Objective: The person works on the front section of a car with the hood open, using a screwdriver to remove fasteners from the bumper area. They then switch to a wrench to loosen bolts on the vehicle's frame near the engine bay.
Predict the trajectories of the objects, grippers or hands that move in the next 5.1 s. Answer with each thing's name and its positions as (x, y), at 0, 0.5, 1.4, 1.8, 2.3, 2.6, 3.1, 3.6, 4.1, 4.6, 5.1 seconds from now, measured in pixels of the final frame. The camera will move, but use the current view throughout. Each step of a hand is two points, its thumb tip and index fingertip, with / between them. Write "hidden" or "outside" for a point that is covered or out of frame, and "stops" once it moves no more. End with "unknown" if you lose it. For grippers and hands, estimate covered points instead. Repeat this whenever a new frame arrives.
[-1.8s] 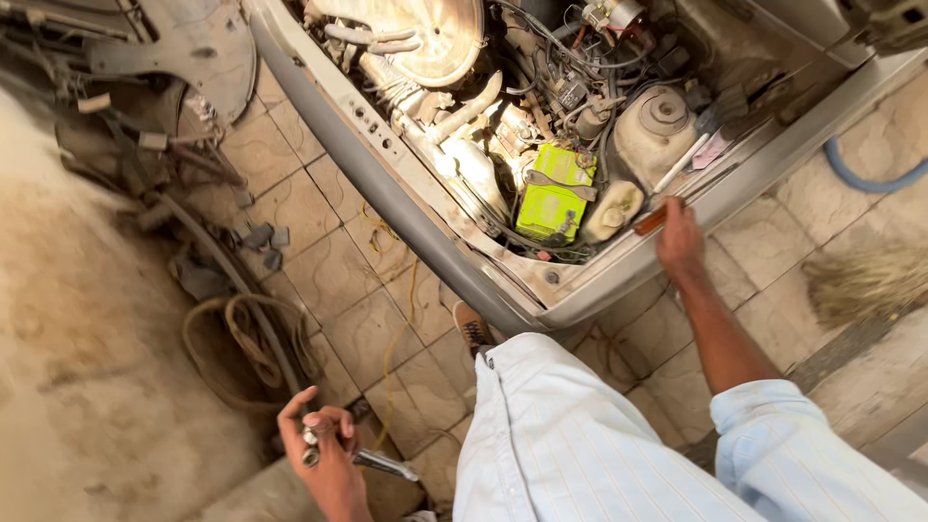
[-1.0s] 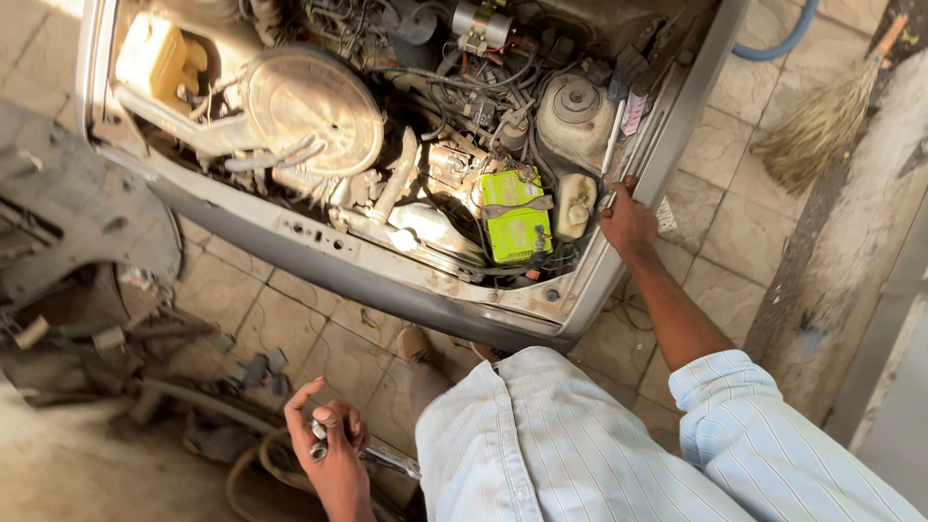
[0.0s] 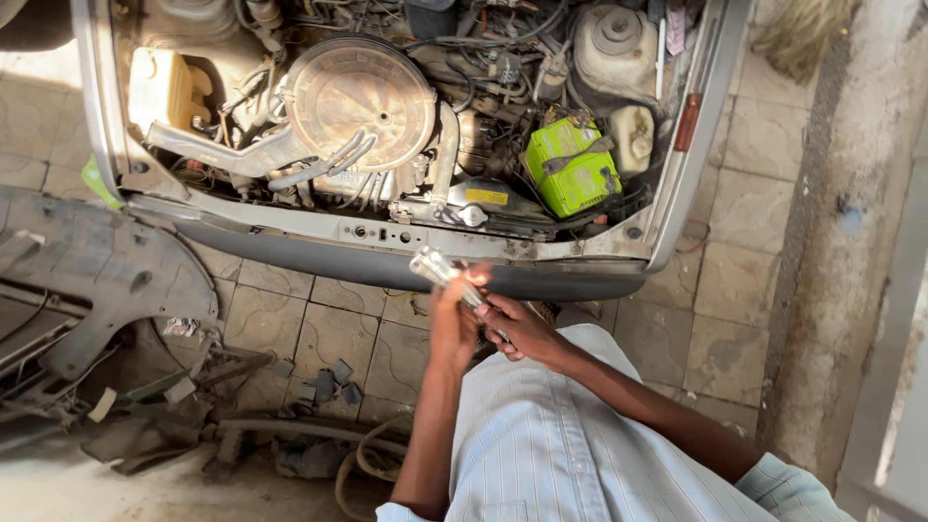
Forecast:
screwdriver with orange-brown handle: (695, 96) (695, 96) (695, 96) (695, 96) (695, 96) (695, 96) (695, 96) (695, 96) (690, 105) (688, 111) (683, 183)
bunch of steel wrenches: (461, 291) (498, 304) (471, 284) (474, 279) (479, 279) (488, 283) (511, 270) (534, 235) (534, 251) (569, 228) (586, 223)
single steel wrench: hidden (525, 301) (665, 229) (661, 220) (656, 230) (663, 217) (660, 155) (539, 240) hidden hidden hidden
left hand: (455, 276)/(466, 264) (508, 294)/(524, 288) (482, 280)/(491, 273) (482, 275)/(491, 269) (490, 275)/(498, 269) (499, 279)/(509, 273) (518, 270)/(530, 264) (544, 236)/(548, 236) (541, 250)/(545, 245) (574, 232)/(581, 231) (591, 219)/(596, 220)
right hand: (480, 311)/(481, 324) (532, 316)/(522, 319) (661, 246)/(653, 250) (650, 247)/(664, 246) (644, 246)/(646, 246) (654, 239)/(655, 240) (643, 182)/(642, 177) (597, 235)/(594, 233) (666, 158)/(702, 137) (663, 152)/(701, 139) (675, 218)/(670, 218)

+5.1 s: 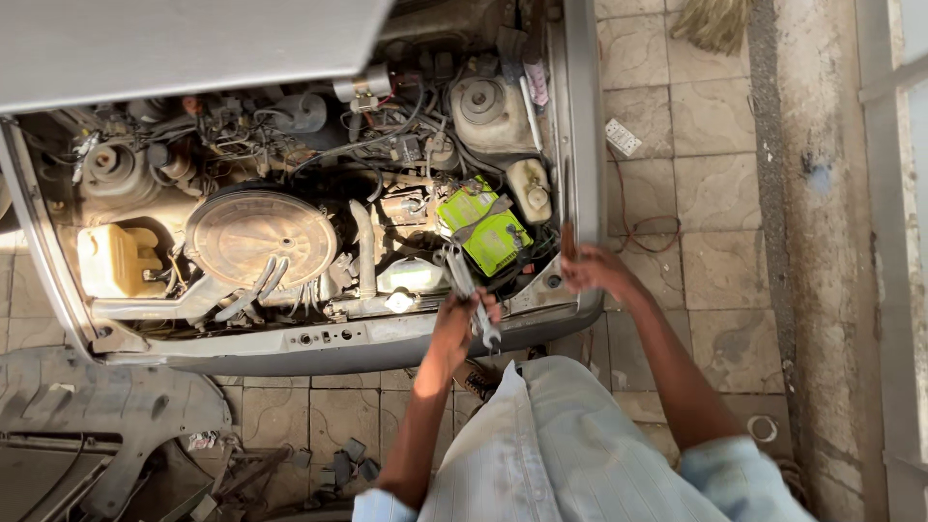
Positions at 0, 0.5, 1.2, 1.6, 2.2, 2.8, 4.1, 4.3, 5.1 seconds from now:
screwdriver with orange-brown handle: (567, 226) (730, 427) (701, 395) (691, 362) (683, 373) (676, 377) (655, 356) (642, 349) (605, 327)
bunch of steel wrenches: (473, 297) (532, 154) (550, 65) (547, 81) (551, 97) (568, 122) (560, 176) (567, 176) (578, 181)
left hand: (476, 293)/(482, 291) (541, 160)/(544, 161) (560, 63)/(550, 63) (551, 76)/(542, 75) (553, 92)/(542, 91) (556, 122)/(551, 120) (565, 188)/(550, 188) (569, 191)/(554, 191) (588, 299)/(589, 306)
right hand: (567, 263)/(569, 259) (688, 414)/(688, 410) (672, 401)/(667, 406) (672, 389)/(666, 391) (665, 401)/(661, 409) (659, 403)/(655, 403) (646, 392)/(644, 387) (644, 386)/(640, 380) (620, 359)/(624, 353)

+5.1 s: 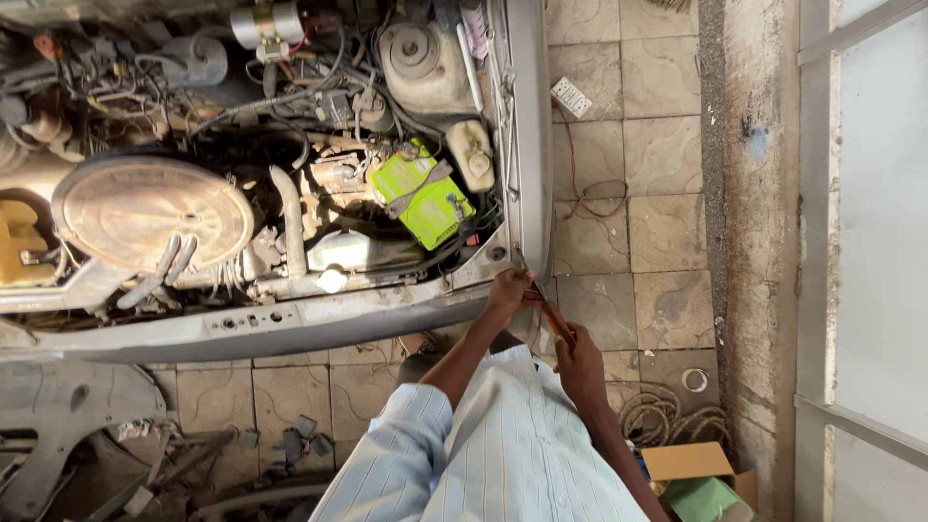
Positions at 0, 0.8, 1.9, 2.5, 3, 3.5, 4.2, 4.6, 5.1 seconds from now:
screwdriver with orange-brown handle: (545, 304) (545, 305) (565, 271) (559, 276) (550, 285) (557, 275) (570, 271) (560, 269) (555, 264)
left hand: (531, 274)/(533, 281) (535, 274)/(537, 279) (580, 258)/(586, 271) (571, 255)/(578, 273) (556, 275)/(569, 279) (555, 256)/(571, 257) (565, 251)/(575, 251) (554, 247)/(561, 252) (561, 242)/(561, 247)
right hand: (559, 338)/(564, 331) (546, 343)/(561, 333) (568, 281)/(575, 300) (555, 308)/(564, 293) (569, 317)/(569, 306) (556, 301)/(561, 285) (565, 282)/(572, 300) (554, 284)/(571, 282) (544, 284)/(565, 281)

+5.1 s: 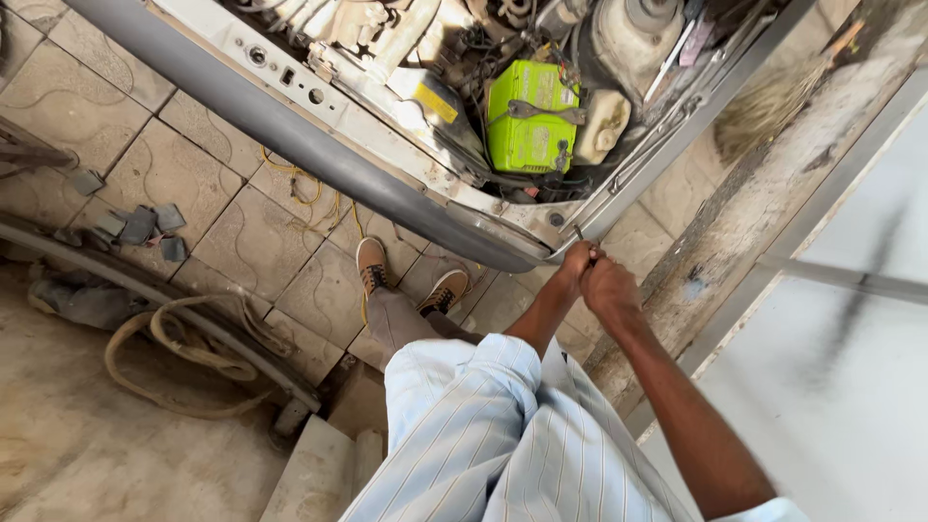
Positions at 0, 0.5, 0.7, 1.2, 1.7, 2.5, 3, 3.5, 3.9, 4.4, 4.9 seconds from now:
screwdriver with orange-brown handle: (592, 255) (595, 269) (596, 270) (586, 256) (590, 248) (604, 254) (596, 249) (587, 237) (590, 247) stops
left hand: (596, 242)/(596, 246) (599, 242)/(602, 258) (597, 243)/(605, 254) (581, 226)/(589, 232) (579, 225)/(581, 231) (582, 217)/(584, 223) (572, 218)/(580, 223) (578, 223)/(585, 222) (582, 224)/(589, 229) (583, 218)/(584, 225) (577, 222)/(581, 227)
right hand: (589, 264)/(599, 275) (605, 275)/(599, 285) (605, 271)/(604, 281) (581, 273)/(587, 272) (589, 274)/(593, 259) (610, 249)/(604, 254) (595, 255)/(602, 262) (578, 248)/(588, 237) (588, 251)/(589, 260) (590, 249)/(584, 253) (578, 249)/(585, 248)

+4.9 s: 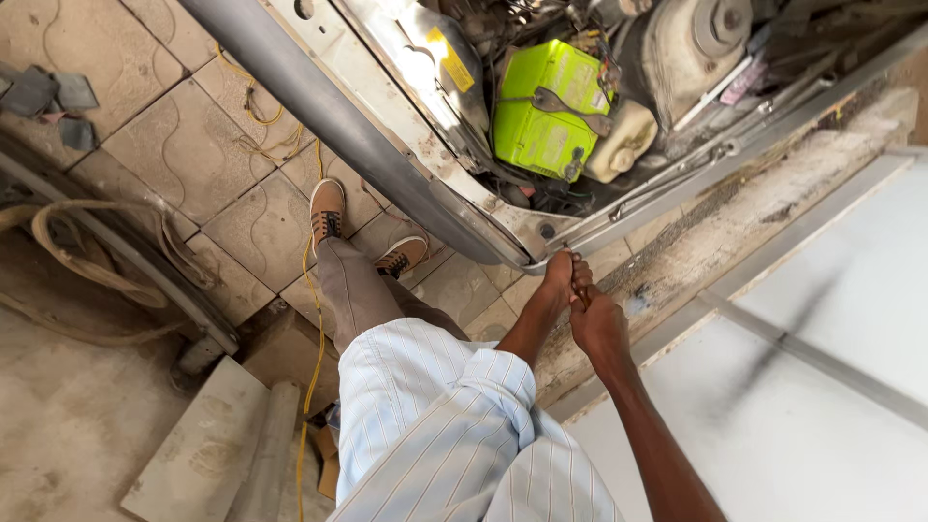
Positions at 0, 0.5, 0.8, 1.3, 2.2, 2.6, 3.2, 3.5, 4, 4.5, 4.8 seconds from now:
screwdriver with orange-brown handle: (579, 287) (579, 283) (575, 281) (581, 277) (582, 290) (579, 294) (580, 309) (582, 310) (581, 318) (584, 317) (575, 311)
left hand: (571, 251)/(574, 259) (565, 242)/(572, 258) (564, 240)/(566, 253) (563, 240)/(574, 246) (572, 247)/(570, 258) (567, 255)/(574, 275) (569, 271)/(575, 279) (566, 274)/(574, 292) (568, 290)/(575, 309) (563, 281)/(564, 296) (560, 274)/(562, 289)
right hand: (575, 296)/(581, 295) (581, 315)/(597, 290) (585, 304)/(592, 287) (601, 288)/(587, 283) (590, 305)/(595, 303) (587, 322)/(592, 316) (600, 339)/(594, 335) (609, 342)/(604, 335) (599, 349)/(603, 324) (613, 358)/(616, 360) (599, 349)/(608, 349)

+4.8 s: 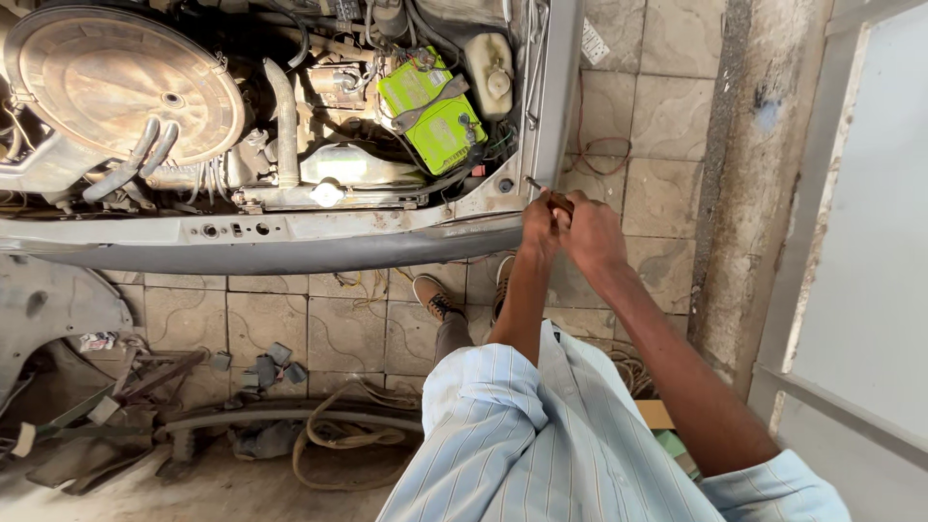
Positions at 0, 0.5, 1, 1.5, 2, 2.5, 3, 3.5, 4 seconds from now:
screwdriver with orange-brown handle: (555, 203) (578, 207) (555, 208) (562, 201) (568, 195) (568, 196) (563, 199) (556, 207) (558, 199)
left hand: (545, 187)/(555, 195) (571, 196)/(583, 209) (540, 193)/(563, 201) (557, 194)/(576, 194) (569, 193)/(587, 193) (562, 187)/(581, 195) (557, 190)/(580, 199) (536, 199)/(533, 181) (541, 224)/(530, 175)
right hand: (559, 214)/(573, 206) (583, 240)/(593, 210) (579, 239)/(561, 212) (565, 220)/(577, 205) (581, 212)/(599, 204) (571, 219)/(577, 202) (574, 225)/(573, 202) (578, 237)/(571, 215) (579, 216)/(584, 195)

